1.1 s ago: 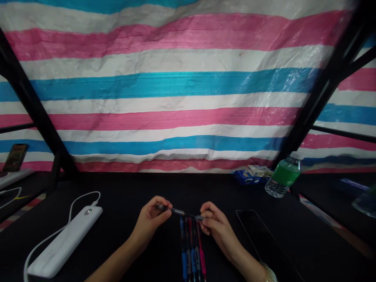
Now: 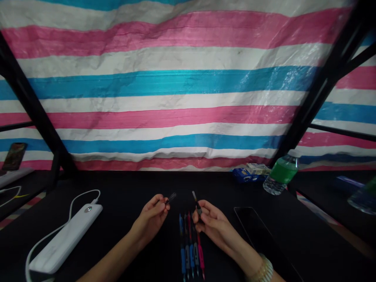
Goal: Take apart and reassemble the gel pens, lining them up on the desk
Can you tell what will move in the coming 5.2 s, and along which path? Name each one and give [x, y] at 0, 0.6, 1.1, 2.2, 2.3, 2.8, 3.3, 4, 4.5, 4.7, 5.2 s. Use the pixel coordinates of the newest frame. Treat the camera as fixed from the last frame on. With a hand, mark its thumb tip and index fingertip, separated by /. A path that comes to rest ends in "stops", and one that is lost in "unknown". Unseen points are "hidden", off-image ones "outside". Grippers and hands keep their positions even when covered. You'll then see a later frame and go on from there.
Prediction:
black gel pen with grey grip: [183, 203] [179, 203] [182, 207] [186, 216] [185, 214] [183, 211] [182, 214] [181, 219] [180, 221] [180, 222] [171, 224]
left hand: [166, 204]/[162, 199] [165, 205]/[161, 197] [167, 207]/[163, 200] [177, 219]/[171, 216] [176, 216]/[170, 213] [173, 213]/[166, 211] [173, 215]/[166, 212] [174, 217]/[165, 217] [172, 219]/[166, 222] [172, 220]/[167, 224] [168, 206]/[161, 190]
right hand: [202, 214]/[199, 206] [206, 205]/[203, 205] [203, 209]/[202, 208] [196, 214]/[196, 222] [198, 214]/[193, 207] [201, 211]/[200, 216] [201, 214]/[200, 226] [198, 217]/[203, 233] [196, 213]/[208, 233] [197, 213]/[210, 233] [200, 210]/[195, 232]

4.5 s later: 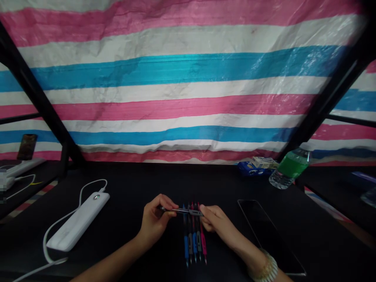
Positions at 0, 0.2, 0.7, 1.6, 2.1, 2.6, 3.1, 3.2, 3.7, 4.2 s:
black gel pen with grey grip: [184, 211] [184, 212] [175, 213] [172, 219] [170, 219] [168, 225] [148, 225] [147, 228] [143, 236] [144, 219]
left hand: [177, 209]/[170, 211] [176, 209]/[171, 213] [172, 196]/[165, 181] [174, 201]/[166, 189] [174, 201]/[168, 189] [174, 202]/[169, 191] [155, 203]/[154, 191] [155, 206]/[154, 194] [154, 209]/[157, 199] [183, 229]/[189, 231]
right hand: [200, 203]/[212, 223] [201, 203]/[213, 223] [204, 201]/[198, 221] [203, 204]/[201, 221] [204, 203]/[202, 219] [203, 202]/[202, 218] stops

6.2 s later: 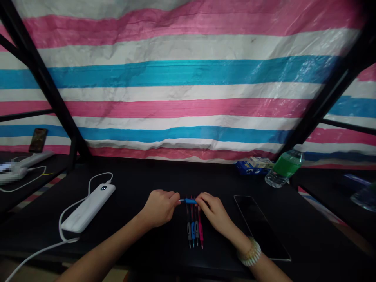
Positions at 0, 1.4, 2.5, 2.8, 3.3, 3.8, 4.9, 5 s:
blue gel pen: [181, 201] [181, 201] [185, 193] [185, 192] [185, 190] [185, 191] [185, 195] [184, 196]
left hand: [178, 201]/[175, 204] [180, 203]/[179, 202] [175, 192]/[178, 190] [174, 191]/[173, 185] [172, 189]/[169, 186] [171, 190]/[169, 187] [178, 197]/[174, 194] [178, 197]/[174, 195]
right hand: [197, 197]/[198, 209] [195, 199]/[195, 206] [201, 198]/[203, 196] [207, 196]/[208, 195] [211, 194]/[214, 195] [211, 194]/[213, 195] [200, 195]/[203, 202] [201, 194]/[203, 206]

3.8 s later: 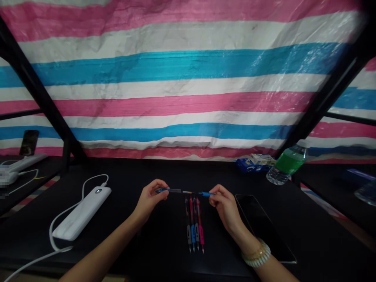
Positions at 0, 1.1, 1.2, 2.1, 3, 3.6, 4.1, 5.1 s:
blue gel pen: [183, 192] [183, 197] [182, 198] [182, 196] [180, 198] [179, 198] [166, 201] [167, 210]
left hand: [169, 191]/[167, 188] [176, 199]/[172, 196] [177, 199]/[172, 197] [175, 196]/[170, 194] [174, 198]/[170, 194] [173, 196]/[169, 189] [165, 184]/[158, 172] [172, 190]/[170, 182]
right hand: [211, 195]/[213, 195] [199, 196]/[203, 204] [201, 195]/[203, 207] [197, 199]/[197, 194] [198, 201]/[201, 212] [195, 202]/[202, 215] [201, 198]/[198, 209] [197, 201]/[196, 212]

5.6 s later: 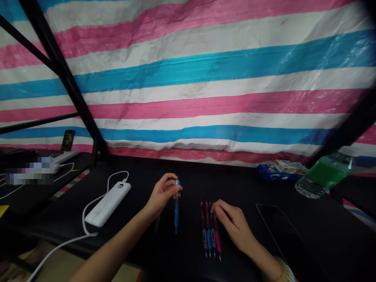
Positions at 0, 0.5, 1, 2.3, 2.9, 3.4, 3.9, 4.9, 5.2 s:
blue gel pen: [177, 206] [167, 214] [164, 216] hidden [162, 224] stops
black gel pen with grey grip: [204, 230] [204, 230] [204, 230] [199, 206] [199, 209] [199, 202] [198, 201] [203, 199] [202, 195]
left hand: [182, 186]/[177, 180] [173, 196]/[172, 188] [179, 197]/[183, 192] [198, 207]/[195, 208] [197, 204]/[194, 217] [195, 203]/[193, 205] [194, 202]/[193, 203] [190, 201]/[197, 199] [189, 196]/[189, 192]
right hand: [215, 206]/[215, 218] [214, 206]/[214, 217] [218, 201]/[216, 211] [212, 209]/[211, 217] [212, 210]/[206, 207] [212, 204]/[213, 203] [213, 203]/[214, 204] [222, 200]/[224, 200] [228, 200]/[230, 200]

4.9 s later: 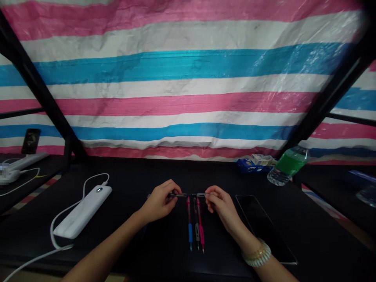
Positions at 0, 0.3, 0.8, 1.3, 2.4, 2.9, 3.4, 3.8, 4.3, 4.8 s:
left hand: [175, 198]/[181, 195] [174, 193]/[174, 190] [177, 197]/[176, 193] [174, 192]/[173, 188] [172, 188]/[172, 188] [175, 192]/[174, 190] [178, 198]/[176, 196] [179, 196]/[176, 194] stops
right hand: [205, 194]/[207, 194] [211, 194]/[212, 193] [197, 199]/[194, 193] [203, 195]/[200, 196] [210, 199]/[210, 196] [207, 199]/[208, 199] [197, 199]/[199, 201] [197, 199]/[197, 188] [198, 199]/[198, 188] [199, 198]/[200, 197]

